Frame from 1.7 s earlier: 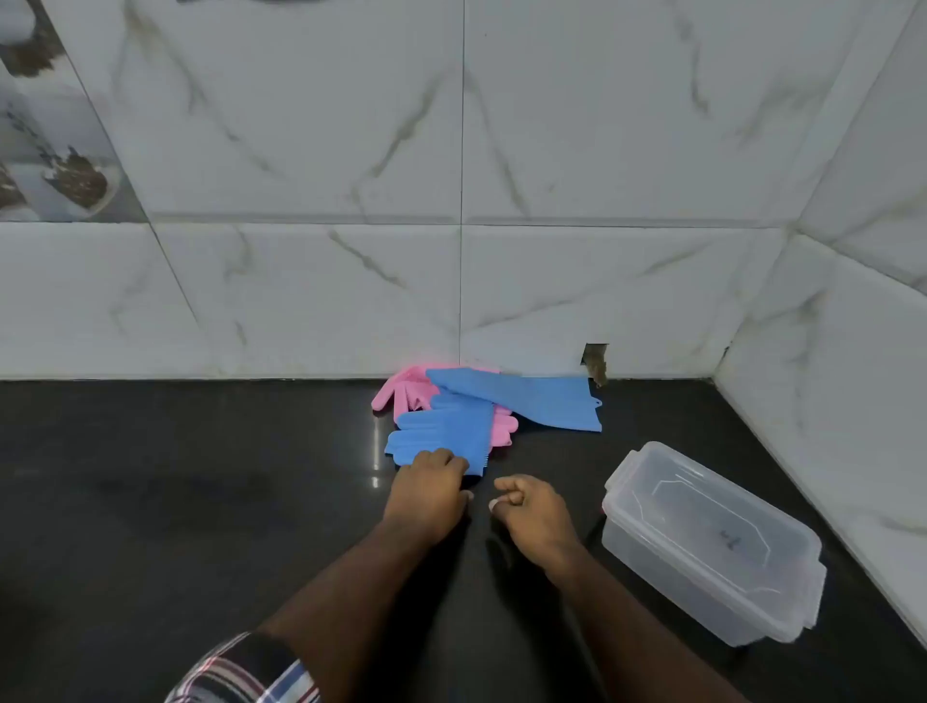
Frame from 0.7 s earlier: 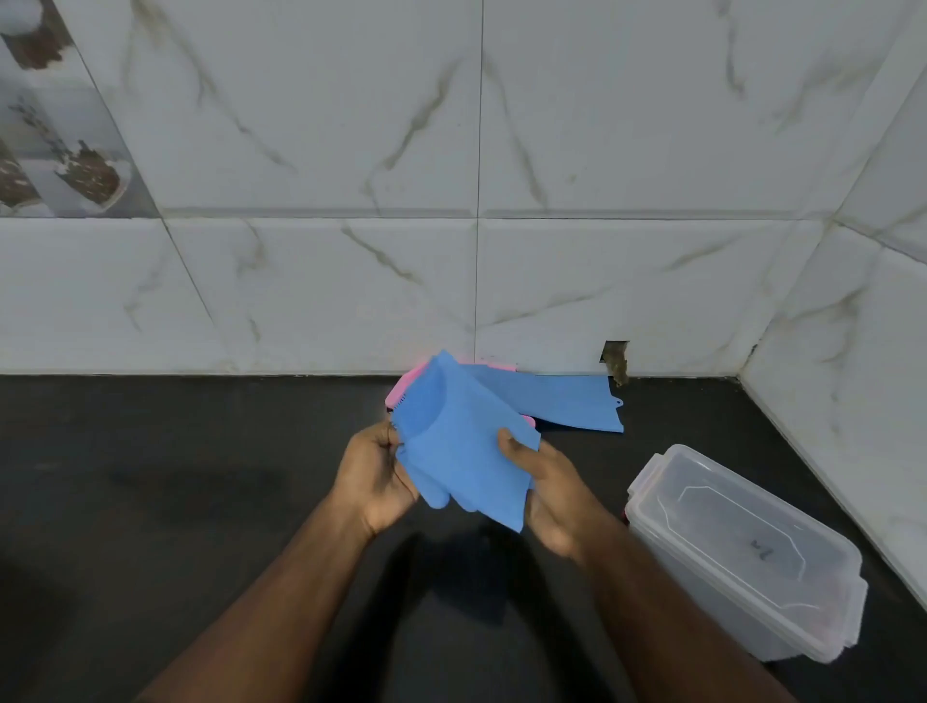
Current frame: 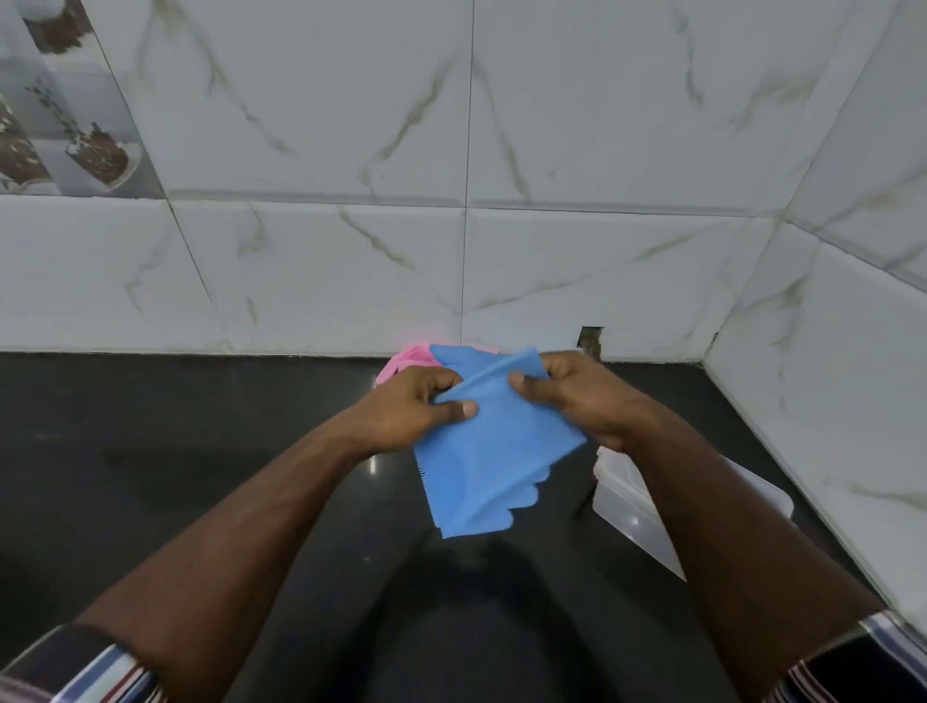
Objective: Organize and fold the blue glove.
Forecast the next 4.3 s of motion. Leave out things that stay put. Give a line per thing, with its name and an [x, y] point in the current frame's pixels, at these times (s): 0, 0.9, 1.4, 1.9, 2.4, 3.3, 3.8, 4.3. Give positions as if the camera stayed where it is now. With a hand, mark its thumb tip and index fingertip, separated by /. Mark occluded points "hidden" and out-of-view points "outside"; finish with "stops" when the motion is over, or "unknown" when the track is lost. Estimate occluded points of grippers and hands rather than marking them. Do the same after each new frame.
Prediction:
blue rubber glove: [490, 446] [472, 452] [460, 500] [449, 531] [445, 535] [466, 545] stops
blue rubber glove: [466, 358] [466, 358] [466, 358] [466, 358] [466, 358] [466, 358] [466, 358] [517, 352]
left hand: [476, 404]/[461, 414] [421, 374]/[441, 369] [403, 444]/[416, 429] [406, 539]/[404, 504] [412, 550]/[400, 559] [441, 523]/[437, 484] [452, 483]/[444, 443] [485, 387]/[490, 368]
right hand: [510, 376]/[501, 383] [503, 448]/[492, 425] [494, 473]/[492, 449] [490, 551]/[494, 500] [476, 508]/[456, 488] [482, 520]/[486, 484] [501, 468]/[509, 442] [507, 403]/[509, 394]

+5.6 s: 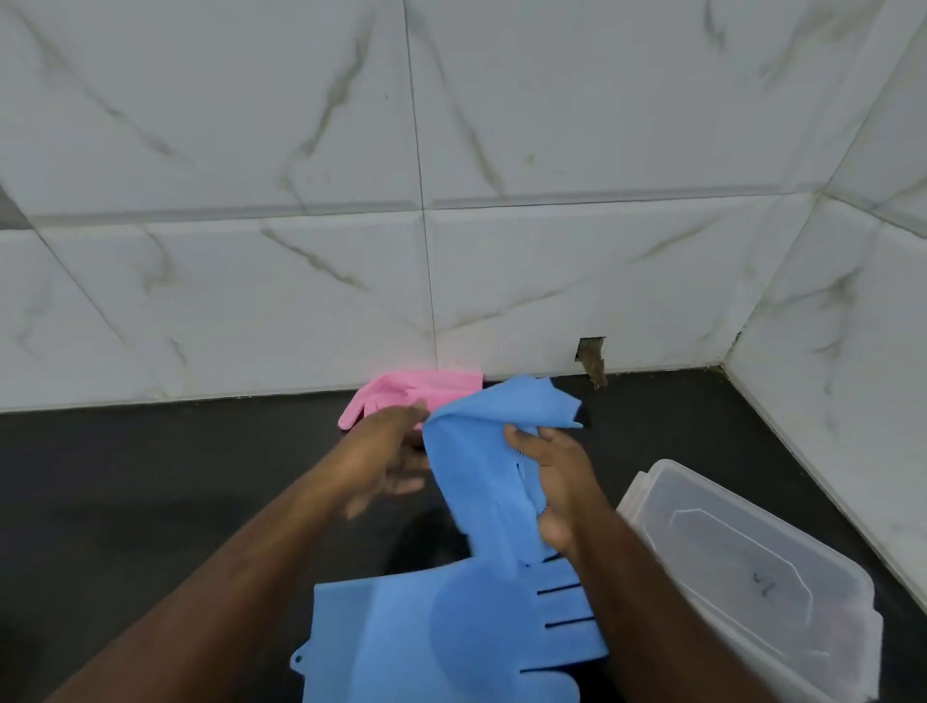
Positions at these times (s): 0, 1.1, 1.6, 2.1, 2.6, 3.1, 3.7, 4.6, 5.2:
blue rubber glove: [485, 457] [380, 584] [385, 676] [413, 632] [435, 668] [465, 648] [452, 647] [447, 641] [449, 634]
left hand: [427, 409]/[445, 427] [377, 525]/[417, 507] [398, 618]/[445, 554] [354, 613]/[370, 592] [349, 589]/[358, 586] [345, 600]/[348, 603] [322, 611]/[322, 606] [309, 623]/[301, 603] [298, 658]/[290, 645]
right hand: [502, 426]/[493, 419] [475, 609]/[461, 628] [508, 541]/[472, 510] [516, 496]/[511, 494] [580, 544]/[573, 543] [572, 574]/[569, 537] [551, 568]/[547, 535] outside/[475, 666] [587, 587]/[603, 559]

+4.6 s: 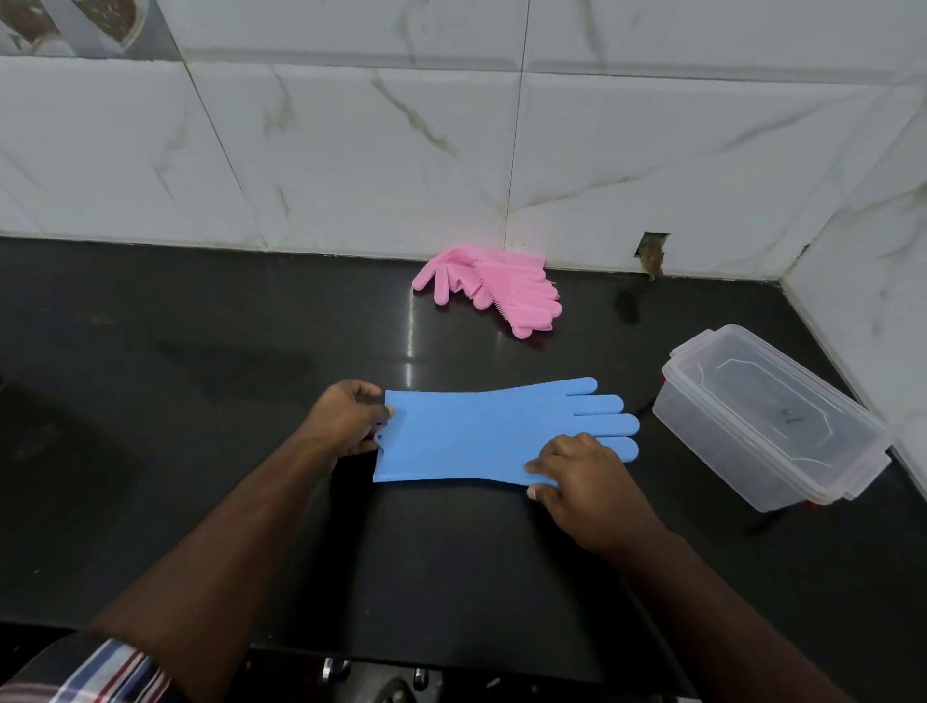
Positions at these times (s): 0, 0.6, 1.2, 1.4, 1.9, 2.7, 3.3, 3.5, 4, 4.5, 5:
left hand: [391, 410]/[384, 397] [380, 435]/[374, 427] [364, 435]/[372, 430] [363, 434]/[371, 430] [361, 430]/[371, 431] [433, 433]/[418, 391] [434, 434]/[417, 392] [435, 432]/[417, 391] [415, 423]/[411, 387] [379, 391]/[385, 399] [382, 390]/[381, 390]
right hand: [528, 476]/[519, 453] [618, 418]/[634, 406] [621, 388]/[629, 386] [620, 403]/[628, 401] [615, 415]/[623, 406] [499, 439]/[525, 390] [444, 423]/[461, 378] [445, 429]/[464, 388] [443, 433]/[464, 391] [437, 424]/[456, 381] [376, 460]/[397, 435]

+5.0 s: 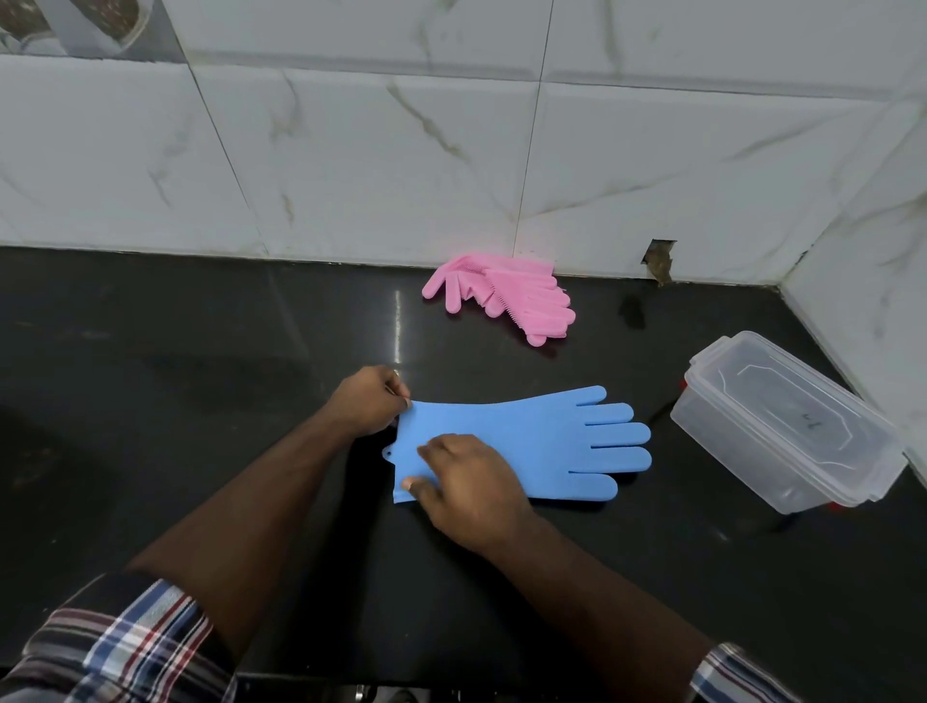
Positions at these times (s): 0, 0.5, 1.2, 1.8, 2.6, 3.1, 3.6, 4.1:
blue rubber glove: hidden hidden [489, 516] [530, 518] stops
blue rubber glove: [516, 446] [516, 446] [464, 441] [537, 452] [554, 449] [545, 460] [546, 451] [546, 451]
left hand: [403, 403]/[402, 403] [401, 404]/[404, 401] [416, 387]/[424, 373] [545, 381]/[549, 383] [510, 416]/[515, 406] [517, 416]/[523, 414] [526, 452]/[509, 410] [525, 455]/[503, 408]
right hand: [408, 477]/[424, 449] [425, 508]/[398, 463] [469, 446]/[453, 432] [581, 475]/[570, 455] [616, 482]/[608, 460] [575, 446]/[564, 427] [548, 452]/[538, 412] [548, 455]/[540, 414]

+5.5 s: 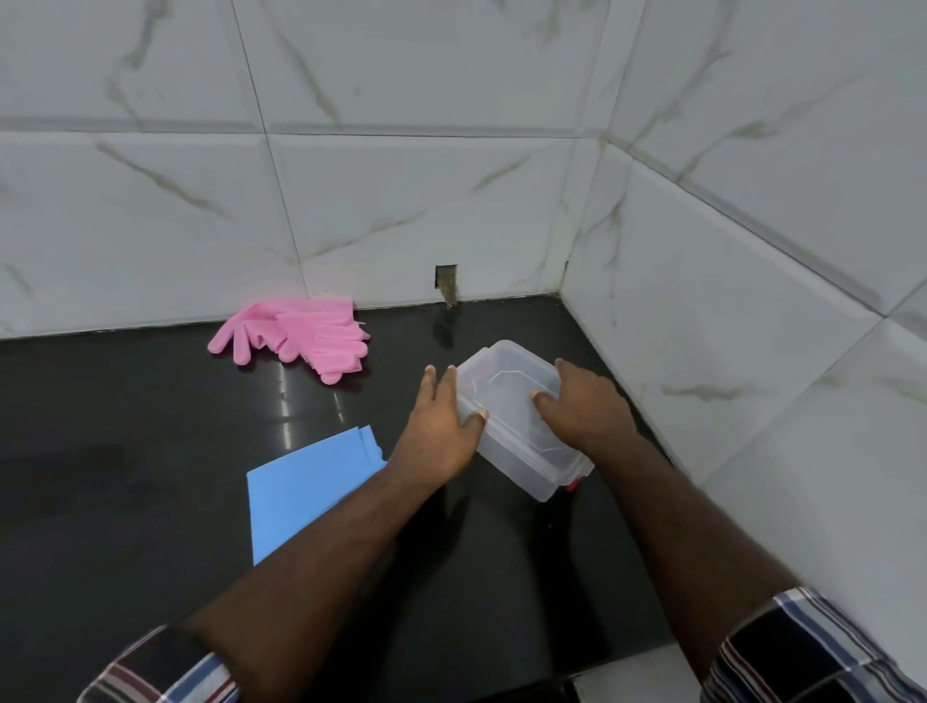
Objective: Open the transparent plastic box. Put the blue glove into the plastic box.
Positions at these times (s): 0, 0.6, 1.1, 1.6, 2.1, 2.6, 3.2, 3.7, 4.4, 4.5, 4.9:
blue rubber glove: [337, 555] [337, 555] [337, 555] [337, 555] [337, 555] [337, 555] [337, 555] [337, 555] [394, 503] [396, 505] [344, 549]
transparent plastic box with red latches: [519, 432] [451, 479] [456, 478] [454, 475] [454, 475] [454, 475] [454, 475] [454, 475] [454, 475] [454, 475] [447, 473]
transparent plastic lid: [521, 406] [451, 463] [457, 461] [454, 459] [469, 371] [552, 355] [528, 420] [517, 425] stops
left hand: [481, 409]/[449, 364] [377, 405]/[364, 373] [399, 412]/[384, 377] [393, 408]/[383, 375] [425, 293]/[424, 276] [503, 370]/[523, 331] [429, 389]/[447, 371] [323, 395]/[335, 381] [261, 478]/[249, 477] [261, 481]/[249, 481] [244, 479]/[245, 476]
right hand: [537, 391]/[559, 372] [478, 394]/[484, 413] [476, 382]/[472, 391] [480, 371]/[474, 377] [512, 281]/[512, 279] [591, 370]/[588, 361] [598, 474]/[575, 473] [476, 393]/[467, 391] [246, 573]/[278, 505] [241, 569]/[274, 505] [367, 469]/[375, 417]

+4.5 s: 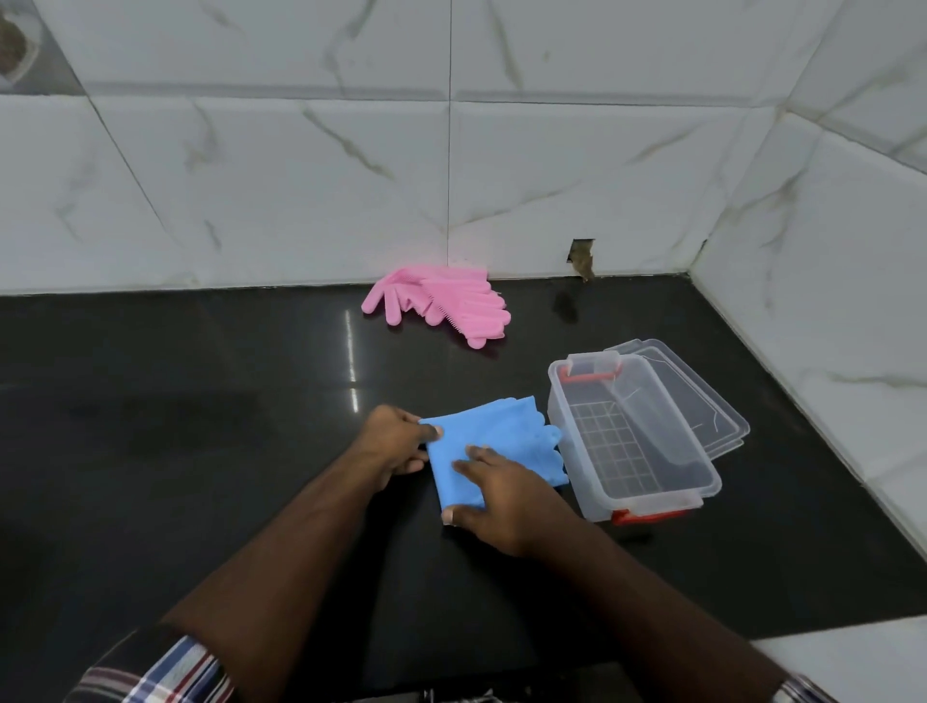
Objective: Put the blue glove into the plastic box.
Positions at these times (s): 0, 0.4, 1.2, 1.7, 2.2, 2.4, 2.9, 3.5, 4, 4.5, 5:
blue rubber glove: [545, 467] [495, 502] [389, 450] [396, 421] [475, 397] [504, 389] [540, 404] [526, 415] [527, 431] [533, 436] [544, 438]
blue rubber glove: [492, 442] [481, 453] [369, 437] [371, 405] [467, 393] [503, 385] [551, 395] [538, 409] [537, 423] [543, 428] [554, 430]
transparent plastic box with red latches: [630, 436] [634, 437] [559, 440] stops
left hand: [440, 431]/[428, 430] [429, 427]/[427, 424] [323, 429]/[323, 409] [331, 382]/[340, 367] [415, 375]/[428, 371] [450, 362]/[458, 362] [505, 382]/[493, 373] [503, 391]/[500, 362] [501, 401]/[501, 394] [495, 398]/[495, 397] [541, 435]/[529, 402]
right hand: [444, 505]/[456, 453] [551, 427]/[553, 380] [346, 552]/[363, 456] [403, 386]/[404, 352] [502, 358]/[495, 352] [542, 343]/[536, 335] [582, 376]/[586, 349] [571, 388]/[561, 352] [552, 409]/[547, 390] [562, 428]/[547, 393] [568, 410]/[547, 390]

